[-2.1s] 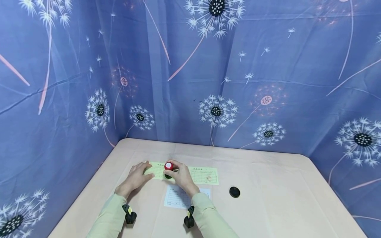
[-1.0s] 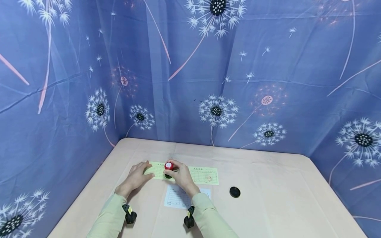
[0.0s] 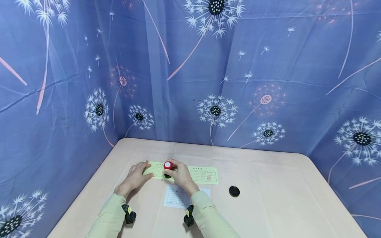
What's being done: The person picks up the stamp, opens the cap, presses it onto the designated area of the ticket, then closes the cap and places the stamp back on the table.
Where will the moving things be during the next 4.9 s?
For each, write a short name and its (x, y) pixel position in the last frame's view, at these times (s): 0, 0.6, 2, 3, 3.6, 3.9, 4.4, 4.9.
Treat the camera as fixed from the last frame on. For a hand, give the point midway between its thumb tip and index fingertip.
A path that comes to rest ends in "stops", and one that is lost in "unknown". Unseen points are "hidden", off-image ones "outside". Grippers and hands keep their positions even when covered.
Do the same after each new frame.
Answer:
red-topped stamp with black base: (168, 169) (168, 169) (190, 171) (212, 167) (216, 167) (221, 165) (224, 164) (226, 163)
left hand: (153, 170) (153, 170) (153, 170) (153, 169) (155, 170) (156, 167) (172, 168) (189, 173)
right hand: (166, 167) (166, 166) (191, 167) (214, 164) (219, 163) (224, 161) (228, 160) (229, 159)

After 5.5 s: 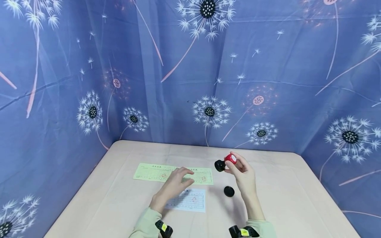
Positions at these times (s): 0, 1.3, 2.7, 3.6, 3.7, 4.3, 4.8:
round black stamp cap: (229, 191) (229, 191) (230, 191) (228, 184) (227, 184) (219, 181) (213, 178)
left hand: (195, 176) (218, 183) (231, 191) (230, 185) (229, 185) (221, 182) (215, 179)

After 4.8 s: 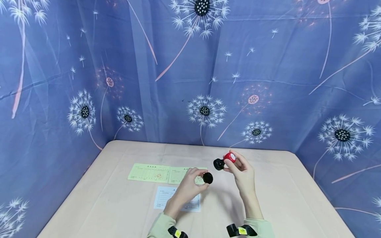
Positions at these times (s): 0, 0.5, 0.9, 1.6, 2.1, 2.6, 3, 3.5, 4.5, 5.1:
red-topped stamp with black base: (225, 161) (224, 161) (224, 161) (218, 161) (217, 162) (216, 162) (216, 162) (214, 162) (211, 164) (211, 164)
round black stamp cap: (208, 178) (203, 176) (199, 171) (192, 166) (195, 167) (197, 168) (198, 169) (200, 170) (201, 169) (202, 167)
left hand: (210, 178) (205, 176) (201, 171) (195, 166) (198, 167) (199, 168) (201, 169) (202, 170) (204, 169) (205, 167)
right hand: (230, 156) (229, 156) (228, 156) (222, 158) (221, 158) (221, 158) (220, 159) (219, 159) (214, 160) (215, 160)

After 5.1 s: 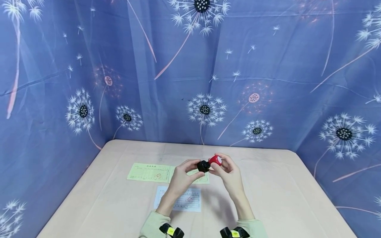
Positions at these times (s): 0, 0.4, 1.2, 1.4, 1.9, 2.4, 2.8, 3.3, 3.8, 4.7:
red-topped stamp with black base: (211, 163) (212, 163) (212, 162) (212, 162) (212, 162) (211, 164) (211, 164) (214, 165) (215, 166) (217, 169)
round black stamp cap: (202, 167) (202, 167) (202, 166) (202, 165) (202, 166) (201, 167) (202, 168) (205, 169) (208, 171) (211, 174)
left hand: (205, 167) (206, 167) (205, 165) (205, 165) (205, 166) (205, 167) (204, 167) (202, 167) (199, 166) (197, 166)

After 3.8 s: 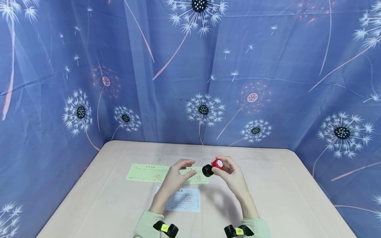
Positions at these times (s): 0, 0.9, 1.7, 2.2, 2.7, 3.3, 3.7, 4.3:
red-topped stamp with black base: (214, 167) (216, 169) (218, 171) (218, 174) (218, 176) stops
round black stamp cap: (207, 171) (210, 174) (213, 177) (213, 180) (214, 182) (215, 184) stops
left hand: (198, 166) (196, 166) (191, 166) (190, 167) (189, 167) stops
right hand: (216, 164) (218, 165) (218, 169) (218, 171) (217, 174) stops

